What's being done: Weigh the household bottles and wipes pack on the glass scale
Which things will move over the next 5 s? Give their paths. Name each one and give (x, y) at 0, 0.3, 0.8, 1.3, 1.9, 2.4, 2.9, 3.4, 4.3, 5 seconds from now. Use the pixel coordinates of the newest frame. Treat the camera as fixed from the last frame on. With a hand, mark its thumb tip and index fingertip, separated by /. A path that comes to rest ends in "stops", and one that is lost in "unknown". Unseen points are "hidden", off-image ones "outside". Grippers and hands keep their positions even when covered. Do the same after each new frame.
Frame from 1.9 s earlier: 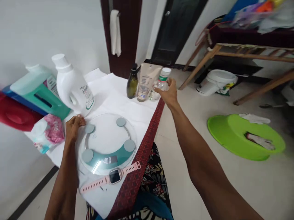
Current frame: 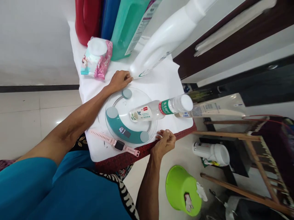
clear plastic bottle with white cap and green label: (157, 109) (156, 110) (150, 53) (124, 51) stops
beige squeeze tube: (217, 108) (217, 108) (217, 108) (217, 108) (217, 108) (212, 105) (201, 106) (170, 100) (169, 99) (129, 43)
left hand: (131, 79)/(127, 82) (120, 58)/(117, 73) (120, 82)/(119, 90) (116, 84)/(114, 92) (118, 80)/(113, 88) (116, 80)/(112, 87) (116, 81)/(112, 87) (116, 81)/(113, 87) (158, 116)/(156, 94) (126, 69)/(114, 52)
right hand: (168, 130)/(167, 132) (144, 112)/(165, 105) (133, 50)/(150, 44) (114, 49)/(127, 44) (195, 88)/(245, 90) (206, 101)/(206, 103) (185, 105)/(184, 105) (177, 113)/(168, 104) (164, 117)/(172, 118) (166, 116)/(173, 117)

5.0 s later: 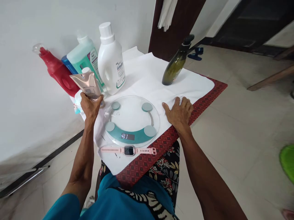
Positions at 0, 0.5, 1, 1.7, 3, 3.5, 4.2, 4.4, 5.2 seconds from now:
dark olive pump bottle: (176, 64) (176, 64) (177, 60) (139, 95) (133, 102) (145, 71) (128, 57) stops
left hand: (101, 97)/(89, 94) (103, 107)/(85, 100) (109, 123)/(105, 116) stops
right hand: (164, 103)/(176, 98) (169, 100)/(178, 95) (163, 61)/(178, 54) (126, 112)/(135, 93) (129, 117)/(142, 96) (130, 82)/(144, 70) (119, 66)/(125, 57) unknown

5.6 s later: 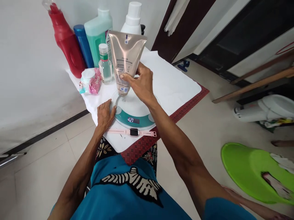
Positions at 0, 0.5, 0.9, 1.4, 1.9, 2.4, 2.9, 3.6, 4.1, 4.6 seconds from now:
beige squeeze tube: (126, 61) (143, 73) (143, 75) (143, 75) (141, 75) (193, 55) (211, 56) (217, 57) stops
pink wipes pack with white lid: (90, 81) (90, 81) (90, 81) (90, 81) (90, 81) (90, 81) (90, 81) (90, 81) (90, 79) (119, 93)
left hand: (115, 106)/(111, 100) (116, 107)/(111, 100) (116, 107)/(111, 101) (117, 107)/(111, 101) (116, 107)/(111, 101) (117, 106)/(114, 97) (119, 105)/(117, 93) (106, 99)/(98, 94) (93, 81)/(81, 75) (123, 95)/(110, 84)
right hand: (119, 76)/(124, 72) (136, 87)/(138, 79) (172, 70)/(152, 78) (174, 75)/(164, 84) (131, 96)/(135, 89) (164, 77)/(169, 76) (184, 75)/(191, 74) (172, 90)/(175, 92) (166, 95)/(165, 100) (169, 95)/(167, 100)

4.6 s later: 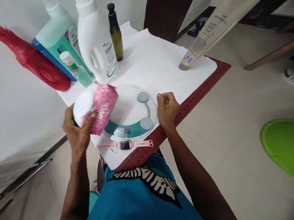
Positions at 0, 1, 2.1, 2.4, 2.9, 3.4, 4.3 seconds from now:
clear plastic bottle with white cap and green label: (79, 71) (79, 71) (79, 71) (79, 71) (79, 71) (79, 71) (72, 79)
pink wipes pack with white lid: (96, 108) (123, 109) (133, 85) (135, 78) (168, 57) (167, 60) (172, 59)
left hand: (94, 113)/(79, 103) (88, 116)/(91, 113) (93, 118)/(93, 115) (94, 118)/(93, 114) (94, 118)/(93, 115) (92, 113)/(90, 110) (87, 83)/(76, 79)

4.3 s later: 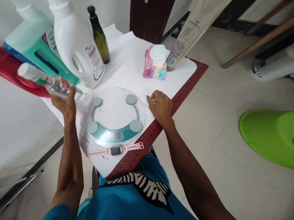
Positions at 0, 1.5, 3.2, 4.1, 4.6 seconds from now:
clear plastic bottle with white cap and green label: (55, 84) (107, 103) hidden (147, 37) (147, 37)
white detergent jug: (79, 46) (79, 46) (79, 46) (75, 40) (53, 57)
left hand: (73, 88)/(61, 84) (94, 114)/(93, 90) unknown

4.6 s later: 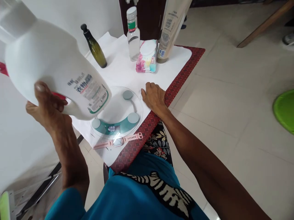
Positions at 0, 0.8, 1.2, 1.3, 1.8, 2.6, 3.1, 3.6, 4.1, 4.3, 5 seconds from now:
dark olive pump bottle: (96, 49) (96, 49) (96, 49) (96, 49) (96, 49) (96, 49) (96, 49) (92, 59) (87, 72) (84, 80) (104, 99)
white detergent jug: (57, 70) (83, 86) (83, 86) (83, 86) (84, 89) (97, 41) (114, 32) stops
left hand: (40, 79)/(48, 103) (51, 111)/(63, 120) unknown

